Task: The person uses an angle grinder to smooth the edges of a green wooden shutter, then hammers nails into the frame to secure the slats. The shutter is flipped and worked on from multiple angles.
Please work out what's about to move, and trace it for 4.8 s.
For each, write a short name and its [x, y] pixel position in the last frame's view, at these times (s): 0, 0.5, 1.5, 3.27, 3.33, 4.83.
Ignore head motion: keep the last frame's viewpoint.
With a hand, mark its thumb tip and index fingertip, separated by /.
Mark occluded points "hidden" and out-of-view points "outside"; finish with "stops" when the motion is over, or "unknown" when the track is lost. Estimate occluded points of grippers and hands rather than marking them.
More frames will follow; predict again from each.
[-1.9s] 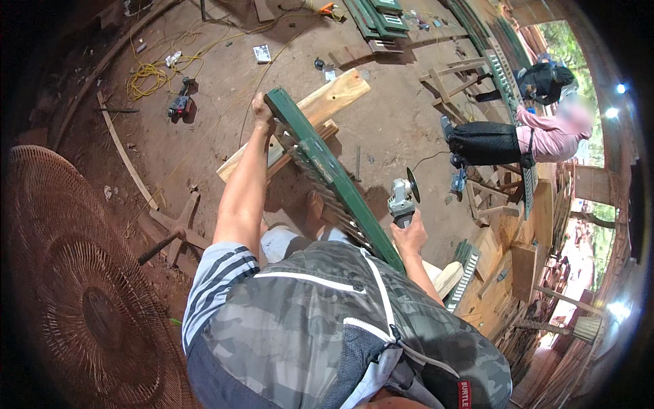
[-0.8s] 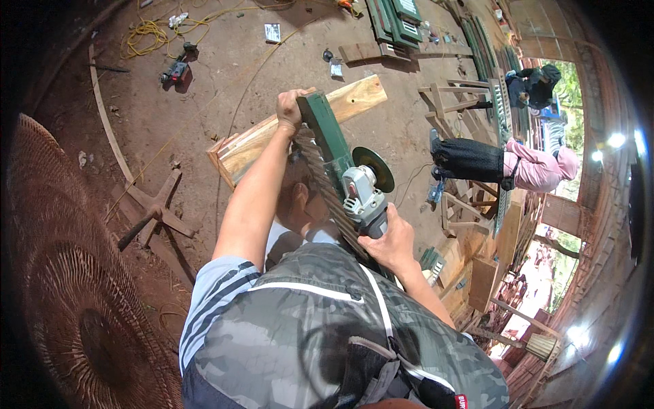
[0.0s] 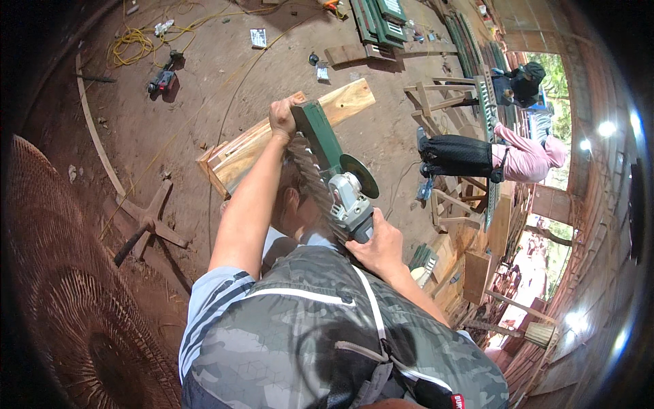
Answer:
angle grinder: [352, 200] [352, 193] [356, 189] [354, 194] [354, 194] [355, 188]
right hand: [350, 241]/[371, 213] [351, 232]/[373, 207] [354, 228]/[372, 204] [351, 233]/[370, 210] [351, 233]/[370, 210] [354, 227]/[370, 202]

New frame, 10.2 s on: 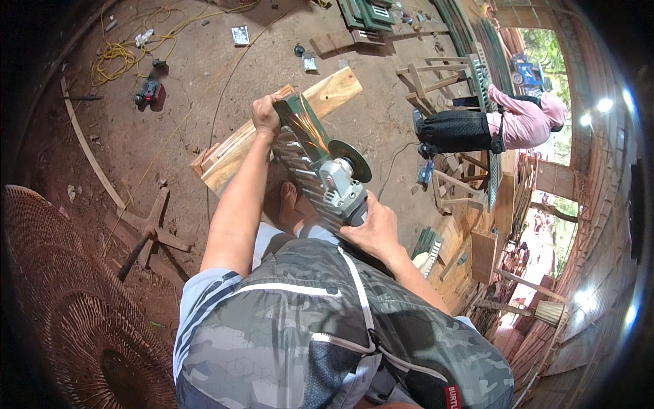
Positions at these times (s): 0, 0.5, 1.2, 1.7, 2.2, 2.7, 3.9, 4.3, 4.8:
angle grinder: [343, 185] [343, 182] [376, 189] [363, 204] [351, 196] [349, 193] stops
green louvered wooden shutter: [311, 175] [310, 171] [325, 181] [321, 187] [314, 177] stops
right hand: [345, 225]/[360, 194] [345, 222]/[359, 190] [364, 227]/[383, 198] [360, 240]/[376, 210] [354, 233]/[367, 201] [353, 233]/[367, 201] [354, 229]/[366, 198] stops

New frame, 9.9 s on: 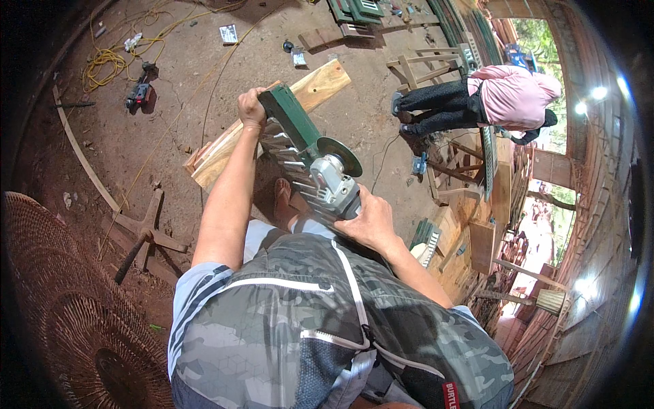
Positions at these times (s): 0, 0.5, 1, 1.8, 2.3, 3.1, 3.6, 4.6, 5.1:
angle grinder: [335, 181] [371, 195] [342, 189] [337, 184] stops
green louvered wooden shutter: [301, 169] [315, 185] [302, 178] [301, 172] stops
right hand: [338, 221]/[354, 187] [364, 231]/[378, 200] [345, 225]/[358, 195] [342, 222]/[354, 190] stops

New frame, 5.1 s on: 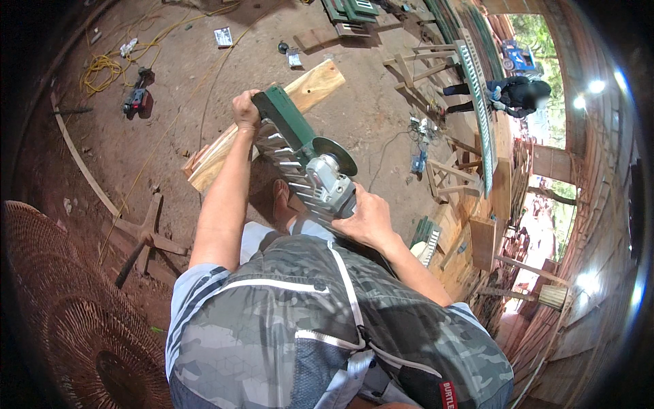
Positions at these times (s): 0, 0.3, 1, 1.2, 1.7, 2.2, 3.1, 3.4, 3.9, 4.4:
angle grinder: [331, 180] [362, 188] [345, 195] [342, 192] [340, 192] stops
green louvered wooden shutter: [297, 169] [312, 181] [305, 180] [304, 178] [303, 176] stops
right hand: [337, 219]/[351, 186] [359, 227]/[372, 197] [344, 230]/[359, 202] [342, 229]/[356, 200] [341, 229]/[356, 201] stops

